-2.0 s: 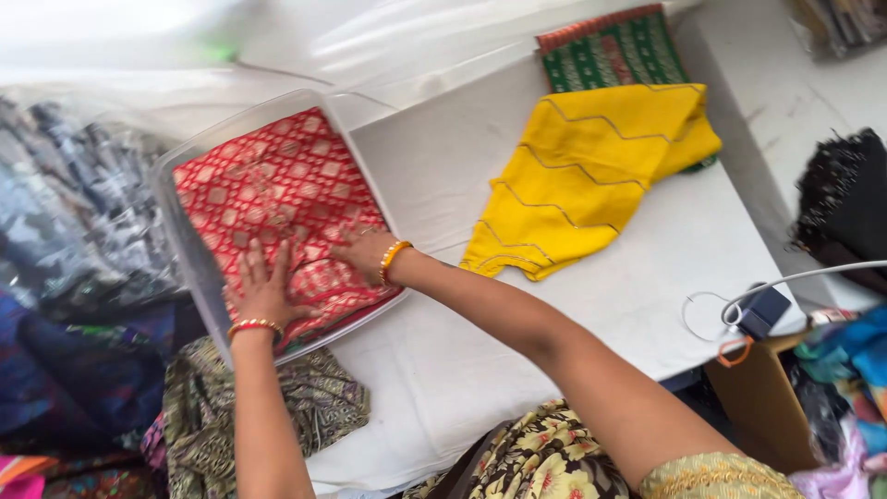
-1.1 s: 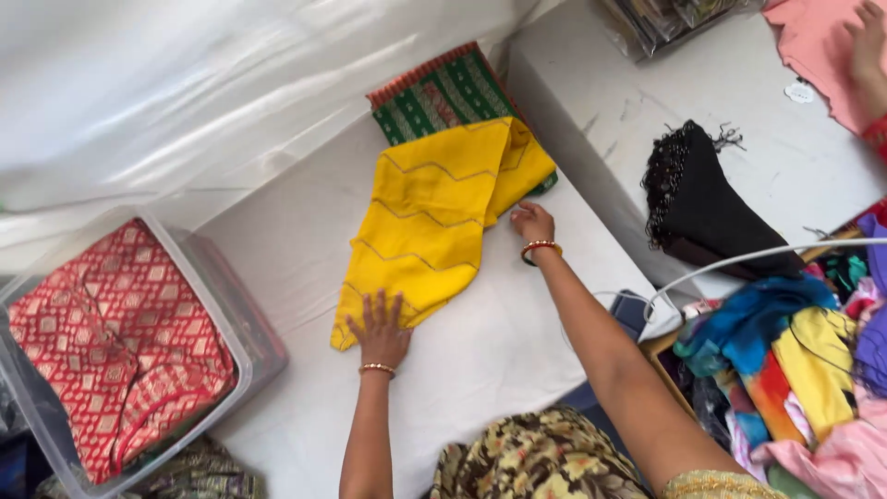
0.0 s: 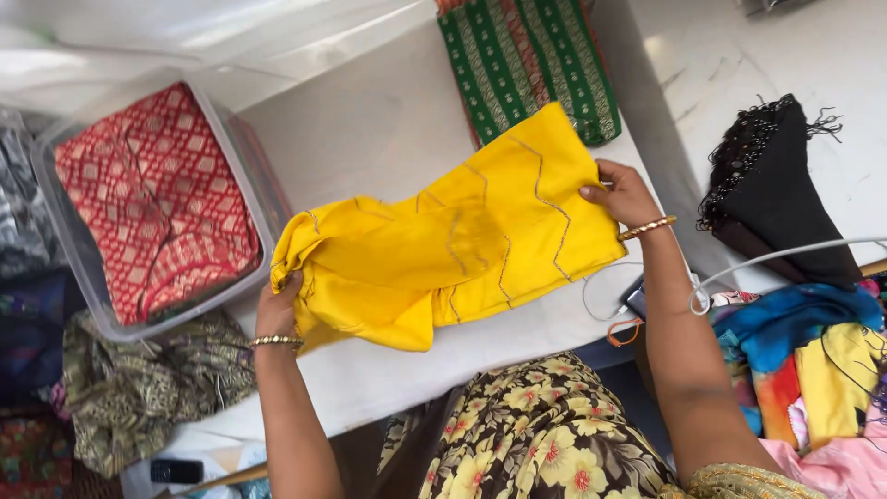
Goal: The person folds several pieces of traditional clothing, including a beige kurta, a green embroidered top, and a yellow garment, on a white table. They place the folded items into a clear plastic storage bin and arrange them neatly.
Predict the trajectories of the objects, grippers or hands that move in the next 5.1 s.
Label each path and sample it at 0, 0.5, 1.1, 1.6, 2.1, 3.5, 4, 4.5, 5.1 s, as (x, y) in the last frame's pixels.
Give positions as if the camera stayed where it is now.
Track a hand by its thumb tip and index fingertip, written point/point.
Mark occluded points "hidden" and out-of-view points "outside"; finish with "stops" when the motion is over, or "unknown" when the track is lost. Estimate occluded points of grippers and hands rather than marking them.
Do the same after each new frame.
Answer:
yellow kurta with zigzag lines: (455, 247) (451, 259) (422, 264) (401, 270) (409, 265) (415, 258) (418, 260) (412, 263) (401, 269)
left hand: (296, 270)/(299, 255) (323, 354)/(304, 343) (312, 364)/(286, 359) (257, 325)/(247, 318) (310, 299)/(288, 284) (337, 345)/(300, 335) (297, 350)/(280, 342) (317, 353)/(298, 336) (303, 357)/(289, 336)
right hand: (580, 192)/(574, 176) (581, 212)/(585, 206) (414, 262)/(409, 216) (395, 262)/(400, 252) (395, 232)/(410, 227) (396, 335)/(378, 297) (396, 338)/(382, 320) (383, 329)/(384, 313) (392, 358)/(371, 309)

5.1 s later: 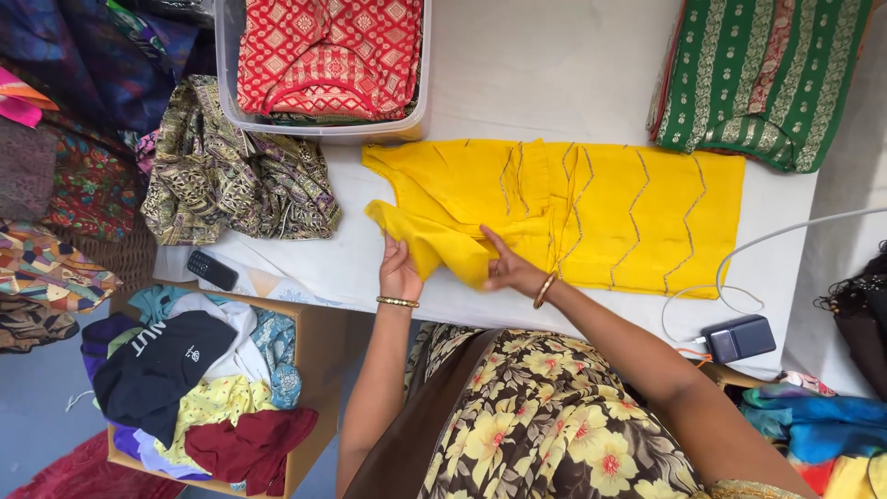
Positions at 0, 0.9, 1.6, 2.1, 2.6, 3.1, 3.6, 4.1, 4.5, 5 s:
yellow kurta with zigzag lines: (553, 213) (555, 209) (554, 207) (553, 208) (556, 206) (554, 205) (559, 209) (552, 223) (577, 220) (585, 217)
left hand: (404, 241)/(395, 213) (401, 225)/(390, 197) (405, 228)/(387, 190) (378, 245)/(380, 237) (376, 240)/(376, 234) (391, 244)/(384, 217) (573, 227)/(584, 209) (680, 195)/(704, 172) (714, 190)/(722, 175) (725, 216)/(755, 186)
right hand: (485, 287)/(481, 229) (487, 248)/(490, 241) (525, 231)/(546, 186) (544, 211)/(574, 178) (545, 231)/(559, 199) (652, 227)/(669, 209) (669, 287)/(667, 261) (690, 301)/(695, 292) (711, 311)/(716, 304) (722, 317)/(739, 297)

